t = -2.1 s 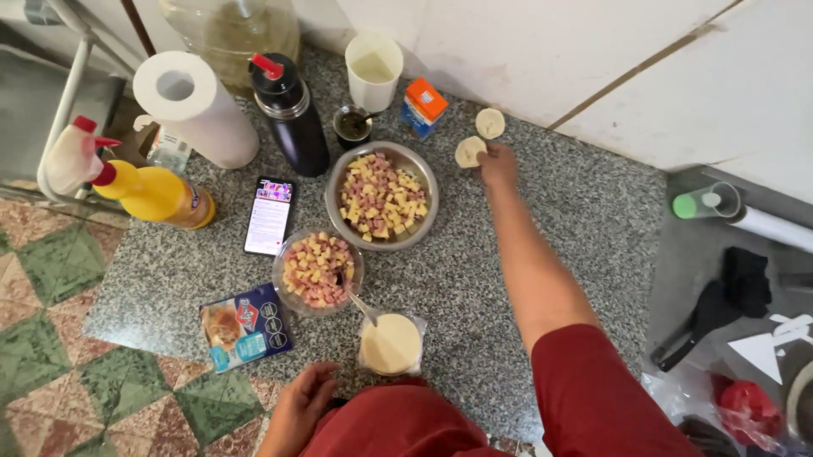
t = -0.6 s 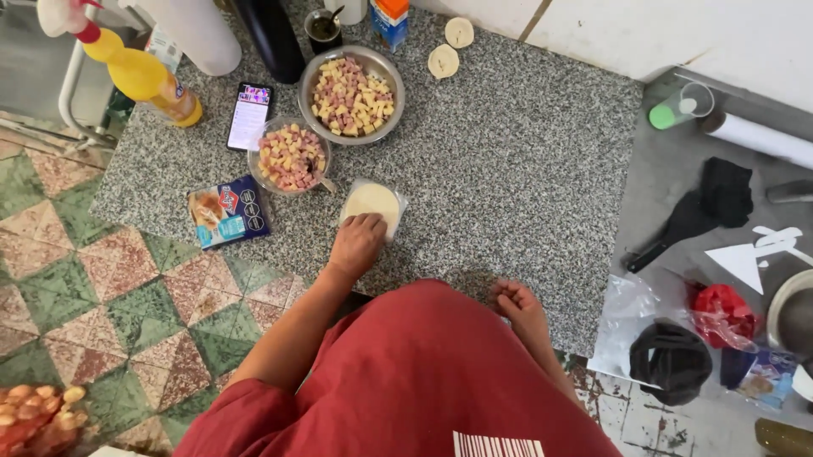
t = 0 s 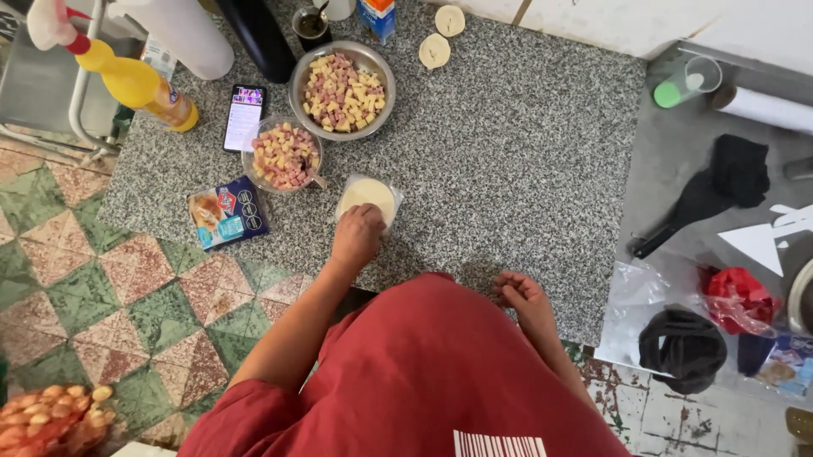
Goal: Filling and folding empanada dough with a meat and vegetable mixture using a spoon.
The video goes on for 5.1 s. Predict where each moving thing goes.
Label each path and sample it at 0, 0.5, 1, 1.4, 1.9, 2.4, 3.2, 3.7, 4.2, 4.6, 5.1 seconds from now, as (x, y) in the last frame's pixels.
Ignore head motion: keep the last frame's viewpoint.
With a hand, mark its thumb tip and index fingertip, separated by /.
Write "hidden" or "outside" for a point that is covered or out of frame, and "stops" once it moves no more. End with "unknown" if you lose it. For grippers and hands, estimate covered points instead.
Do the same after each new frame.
single dough disc: (368, 202) (372, 205) (371, 203) (373, 218) (373, 229) (366, 235) (346, 297) (450, 285) (520, 277) (644, 415) outside
stack of dough discs with plastic sheets: (370, 204) (370, 204) (370, 204) (376, 220) (378, 230) hidden hidden hidden (362, 229) stops
clear plastic separator sheet: hidden hidden hidden hidden hidden (368, 227) (352, 302) (271, 309) (289, 331) (524, 249) (644, 283)
left hand: (381, 224)/(377, 224) (375, 217)/(370, 217) (373, 209)/(370, 215) (360, 218)/(365, 224) (361, 222)/(361, 224) (355, 238)/(357, 231) (331, 281)/(334, 278) (268, 328)/(269, 331) (278, 336)/(271, 343) (527, 278)/(521, 279) (623, 323)/(640, 302)
right hand: (508, 290)/(505, 276) (502, 288)/(498, 274) (499, 295)/(496, 281) (476, 287)/(473, 272) (388, 265)/(382, 242) (389, 246)/(389, 224) (375, 239)/(359, 238) unknown

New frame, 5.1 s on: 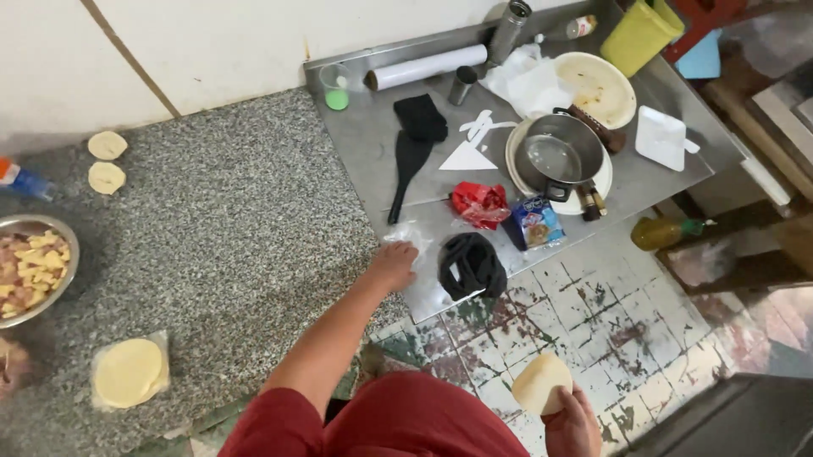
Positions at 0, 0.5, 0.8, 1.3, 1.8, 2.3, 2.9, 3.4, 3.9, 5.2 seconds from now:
single dough disc: (541, 383) (408, 290) (210, 372) (136, 406) (146, 339) (68, 357) outside outside outside outside
clear plastic bowl of filling: (8, 366) (8, 366) (8, 366) (8, 366) (8, 366) (8, 366) (8, 366) outside outside outside
metal spoon: (26, 361) (26, 361) (26, 361) (26, 361) (26, 361) (26, 361) (26, 361) (26, 361) outside outside
left hand: (412, 276)/(414, 252) (251, 412)/(244, 383) outside outside outside outside outside outside outside outside
right hand: (560, 390)/(558, 378) (417, 295)/(414, 274) (223, 371)/(206, 350) (147, 401)/(133, 375) (152, 336)/(146, 314) (72, 354)/(74, 331) outside (10, 358)/(18, 333) outside/(1, 348) outside

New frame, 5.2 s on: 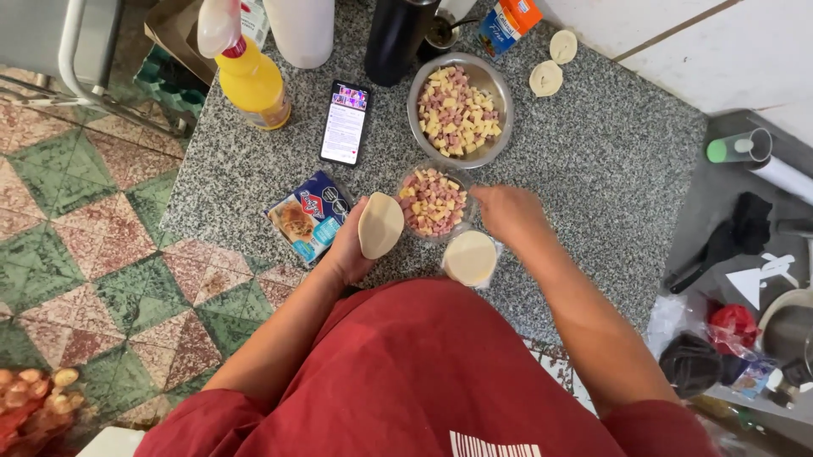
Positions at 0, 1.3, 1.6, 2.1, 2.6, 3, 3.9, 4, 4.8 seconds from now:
single dough disc: (380, 225) (375, 214) (398, 196) (436, 181) (444, 186) (449, 187) (402, 185) (386, 188) (377, 205)
metal spoon: (462, 193) (469, 207) (473, 202) (447, 184) (455, 187) (456, 189) (475, 196) (469, 223) (453, 206)
left hand: (361, 201)/(395, 200) (354, 187)/(376, 190) (380, 168)/(392, 176) (413, 149)/(447, 156) (429, 154)/(455, 160) (459, 179)/(449, 172) (369, 156)/(411, 149) (353, 162)/(392, 152) (346, 178)/(378, 169)
right hand: (482, 206)/(468, 198) (485, 216)/(476, 202) (488, 214)/(480, 200) (465, 224)/(458, 197) (471, 225)/(465, 197) (475, 226)/(468, 199) (501, 227)/(493, 207) (493, 237)/(482, 223) (473, 222)/(465, 214)

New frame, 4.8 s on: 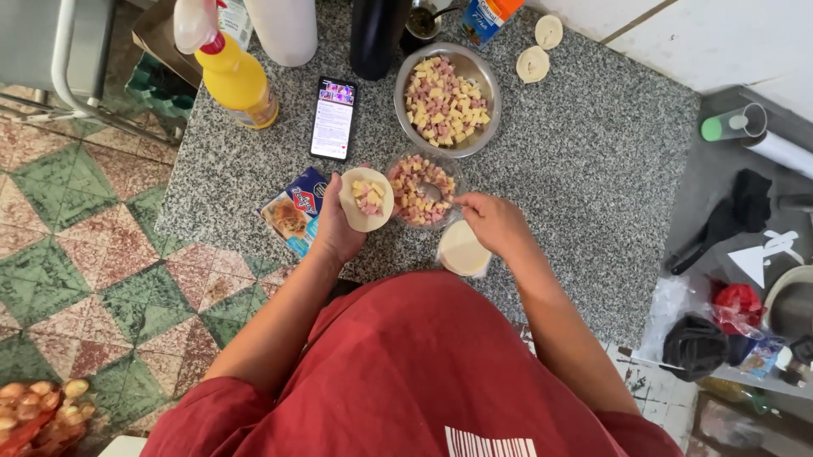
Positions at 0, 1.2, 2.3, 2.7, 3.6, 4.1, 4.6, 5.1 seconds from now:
single dough disc: (366, 199) (397, 186) (359, 187) (359, 193) (356, 194) (354, 196) (380, 192) (378, 191)
metal spoon: (441, 197) (418, 187) (435, 221) (425, 214) (429, 210) (418, 216) (395, 190) (443, 189)
left hand: (333, 174)/(365, 164) (364, 155)/(403, 147) (322, 161)/(359, 148) (323, 167)/(359, 155) (319, 168)/(356, 156) (318, 170)/(355, 159) (341, 164)/(381, 155) (341, 161)/(380, 152)
right hand: (461, 211)/(454, 204) (449, 219)/(437, 200) (460, 237)/(449, 227) (449, 230)/(439, 224) (455, 224)/(444, 213) (447, 231)/(433, 220) (430, 221)/(415, 201) (454, 222)/(446, 200)

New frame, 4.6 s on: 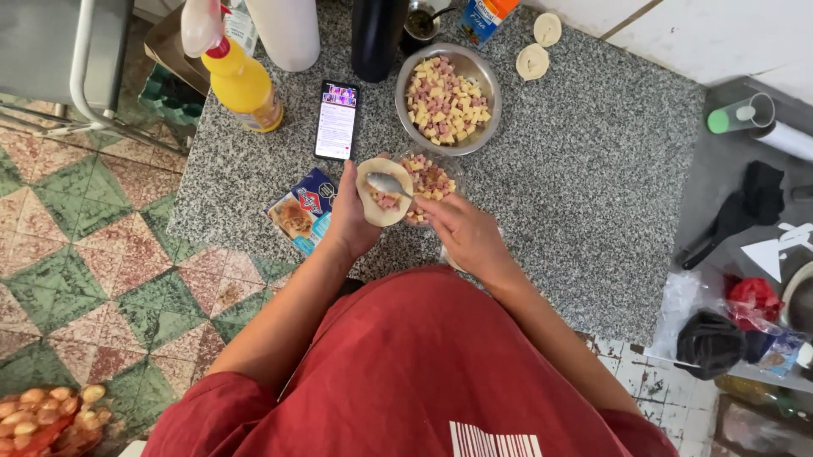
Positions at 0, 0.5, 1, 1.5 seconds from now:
single dough disc: (384, 192) (381, 191) (394, 190) (402, 194)
metal spoon: (398, 189) (445, 188) (436, 176) hidden
left hand: (345, 165)/(384, 156) (345, 163)/(383, 153) (373, 161)/(409, 162) (375, 160)/(415, 161)
right hand: (433, 218)/(418, 199) (456, 219)/(448, 198) (389, 224)/(382, 188) (422, 195)/(412, 177)

